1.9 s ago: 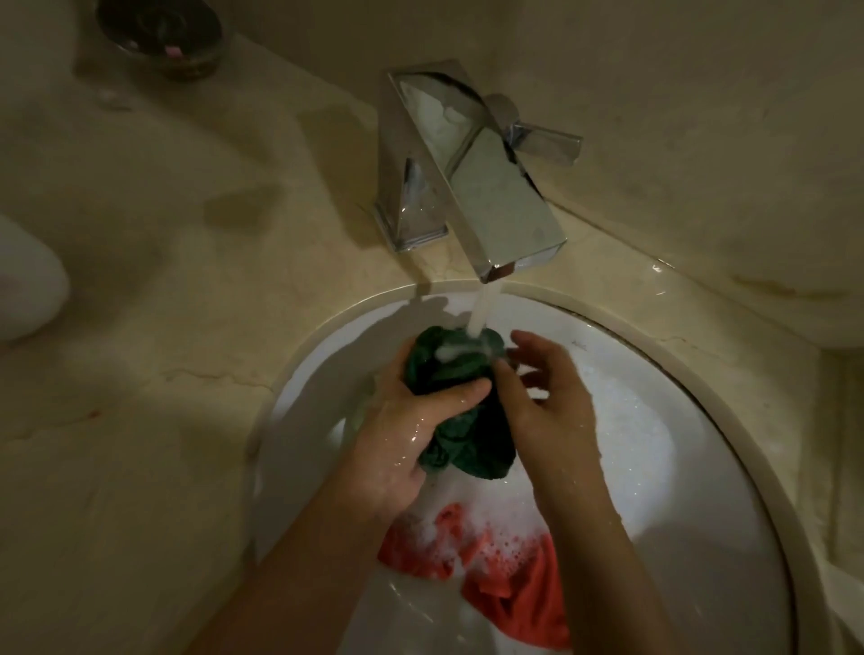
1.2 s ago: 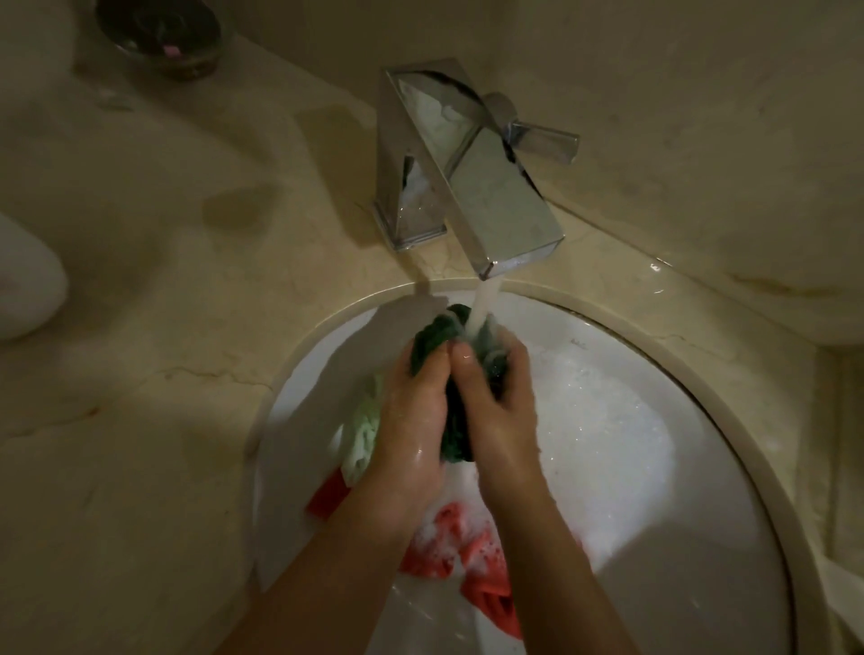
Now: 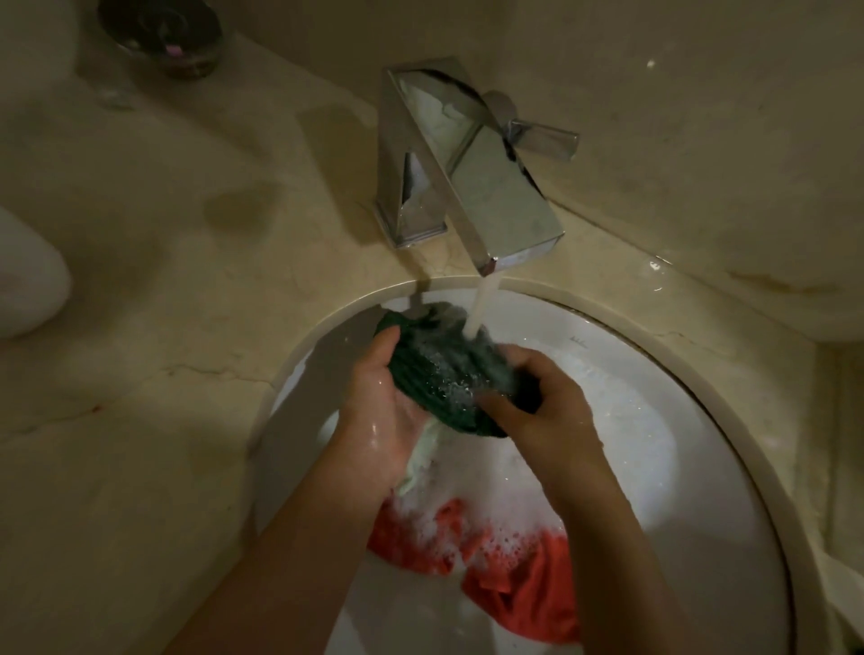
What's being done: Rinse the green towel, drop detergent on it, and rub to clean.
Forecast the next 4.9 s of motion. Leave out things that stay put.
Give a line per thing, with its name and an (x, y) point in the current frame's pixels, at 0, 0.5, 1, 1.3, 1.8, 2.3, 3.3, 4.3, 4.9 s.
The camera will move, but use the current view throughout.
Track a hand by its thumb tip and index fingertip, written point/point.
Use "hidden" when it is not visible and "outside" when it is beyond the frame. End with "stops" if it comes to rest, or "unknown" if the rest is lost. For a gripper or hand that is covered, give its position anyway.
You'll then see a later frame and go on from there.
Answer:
dark green towel: (456, 374) (477, 369) (436, 336) (490, 364) (459, 392) (445, 337) (464, 365) (437, 325) (438, 364)
left hand: (398, 327)/(441, 319) (445, 347)/(459, 320) (436, 320)/(459, 331) (429, 347)/(454, 335) (456, 325)/(458, 332) (475, 297)/(467, 317) (422, 308)/(449, 318) (453, 288)/(471, 331) (445, 307)/(451, 312)
right hand: (482, 389)/(485, 354) (510, 332)/(508, 298) (455, 326)/(437, 342) (554, 318)/(528, 322) (506, 369)/(512, 328) (475, 313)/(451, 324) (449, 352)/(486, 320) (461, 312)/(437, 326) (467, 371)/(460, 320)

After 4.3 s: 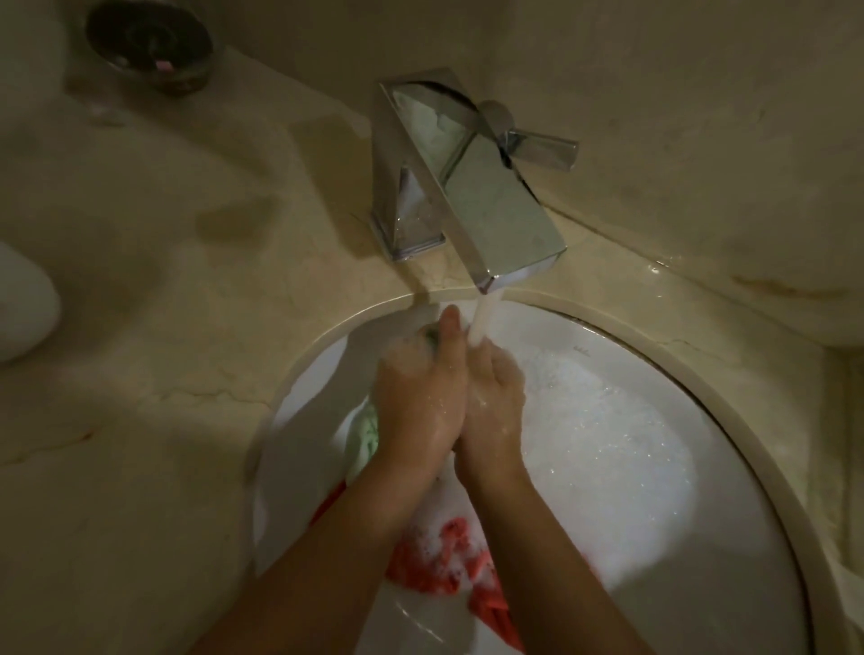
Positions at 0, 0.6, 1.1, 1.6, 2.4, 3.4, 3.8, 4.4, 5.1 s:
dark green towel: (436, 338) (439, 380) (433, 342) (469, 380) (487, 356) (448, 373) (452, 431) (466, 381) (454, 375)
left hand: (452, 300)/(472, 344) (445, 322)/(451, 324) (431, 331)/(460, 376) (404, 343)/(435, 341) (438, 320)/(474, 358) (473, 330)/(473, 351) (437, 316)/(464, 342) (411, 320)/(454, 339) (450, 320)/(463, 332)
right hand: (460, 324)/(436, 338) (468, 387)/(460, 334) (451, 337)/(444, 350) (528, 338)/(537, 357) (445, 332)/(438, 364) (480, 341)/(449, 349) (460, 318)/(450, 349) (520, 327)/(522, 334) (462, 330)/(436, 351)

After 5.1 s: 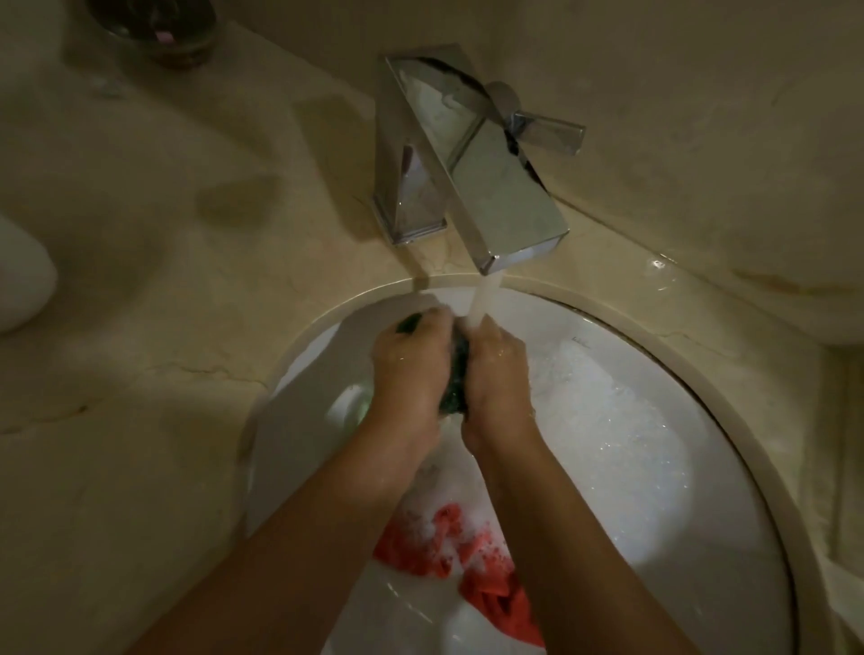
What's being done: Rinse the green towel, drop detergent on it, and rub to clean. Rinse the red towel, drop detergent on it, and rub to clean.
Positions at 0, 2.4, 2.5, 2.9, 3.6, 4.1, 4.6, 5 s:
dark green towel: (452, 362) hidden hidden (471, 369) (450, 368) (435, 367) (370, 409) (370, 409)
red towel: (466, 563) (466, 563) (466, 563) (466, 563) (466, 563) (466, 563) (465, 565) (476, 579)

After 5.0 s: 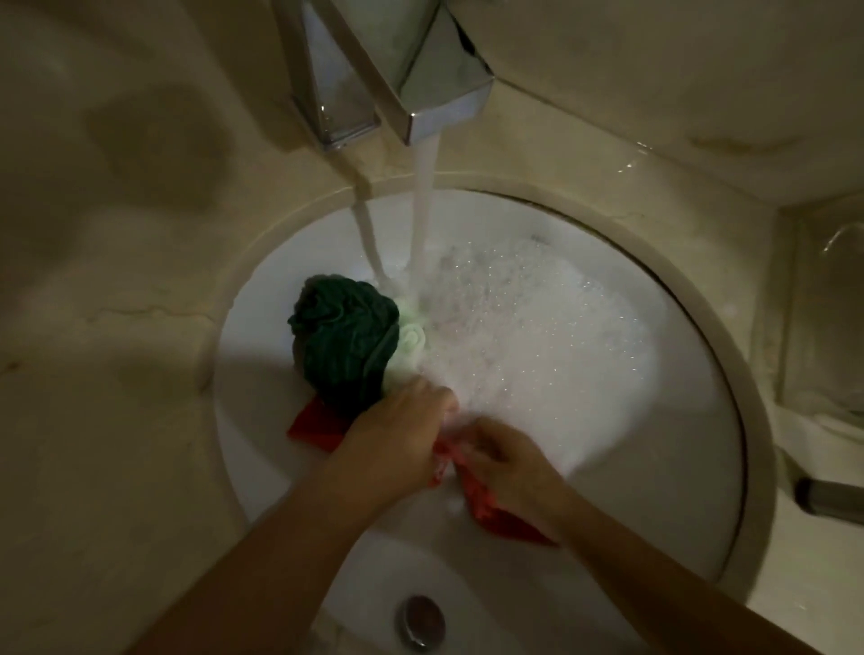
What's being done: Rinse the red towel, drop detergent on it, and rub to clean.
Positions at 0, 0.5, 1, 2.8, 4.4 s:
red towel: (452, 466) (572, 443) (390, 244) (389, 248) (398, 253)
left hand: (452, 452)/(453, 426) (489, 405)/(466, 403) (369, 240)/(423, 230) (383, 217)/(413, 223) (398, 246)/(366, 195)
right hand: (462, 440)/(445, 445) (660, 448)/(646, 419) (511, 206)/(506, 218) (432, 198)/(400, 224) (471, 220)/(430, 229)

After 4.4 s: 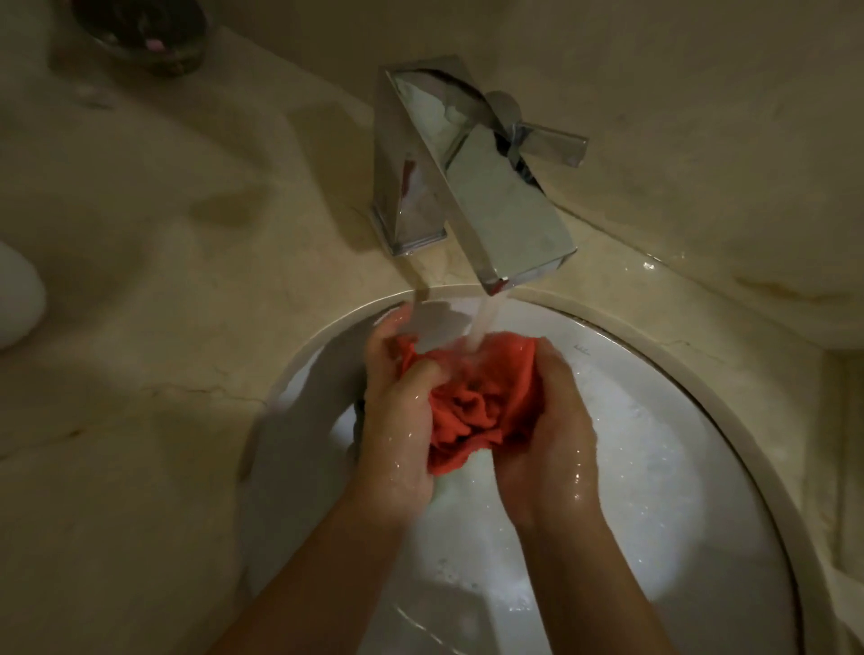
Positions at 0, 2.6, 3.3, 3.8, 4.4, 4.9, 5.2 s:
red towel: (475, 402) (495, 378) (491, 370) (487, 363) (471, 376) (478, 377) (476, 370)
left hand: (450, 352)/(426, 301) (478, 317)/(480, 329) (443, 303)/(473, 336) (460, 325)/(473, 327) (464, 308)/(476, 319) (519, 329)/(490, 318) (494, 310)/(470, 301)
right hand: (527, 343)/(484, 343) (573, 324)/(540, 347) (465, 331)/(450, 366) (526, 313)/(539, 309) (520, 312)/(487, 342) (532, 300)/(471, 320) (518, 300)/(488, 291)

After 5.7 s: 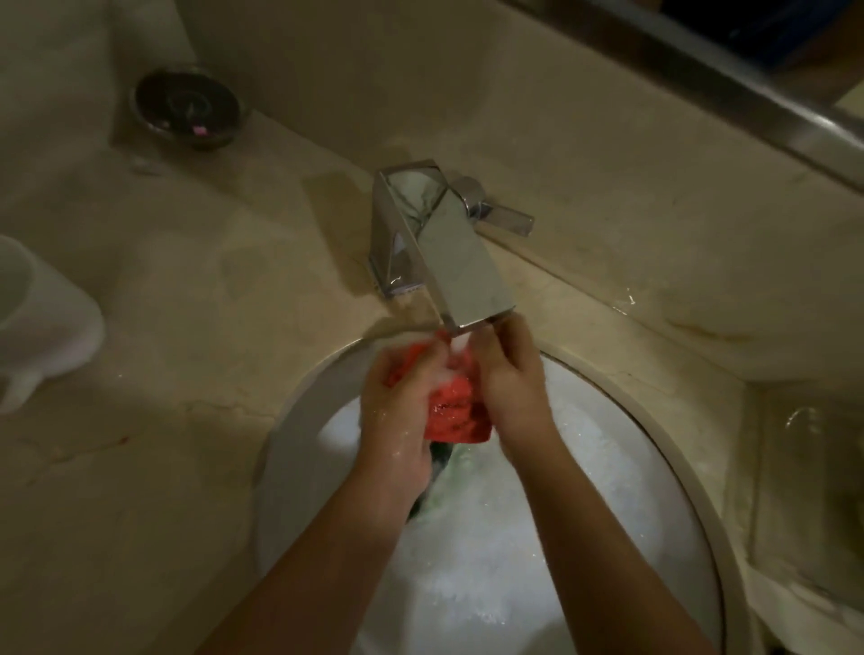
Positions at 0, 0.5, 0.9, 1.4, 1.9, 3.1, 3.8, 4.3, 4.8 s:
red towel: (450, 398) (444, 413) (473, 480) (594, 649) (556, 579) (525, 619) (530, 629) (542, 627) outside
left hand: (453, 345)/(442, 338) (445, 348)/(457, 384) (482, 417)/(472, 386) outside/(643, 652) (528, 544)/(541, 571) (520, 506)/(541, 576) outside/(531, 586) outside/(569, 597) outside
right hand: (476, 319)/(464, 319) (510, 285)/(501, 222) (521, 434)/(486, 409) (622, 590)/(587, 598) (582, 582)/(557, 590) (556, 574)/(538, 605) (554, 614)/(557, 571) (606, 618)/(599, 585) outside

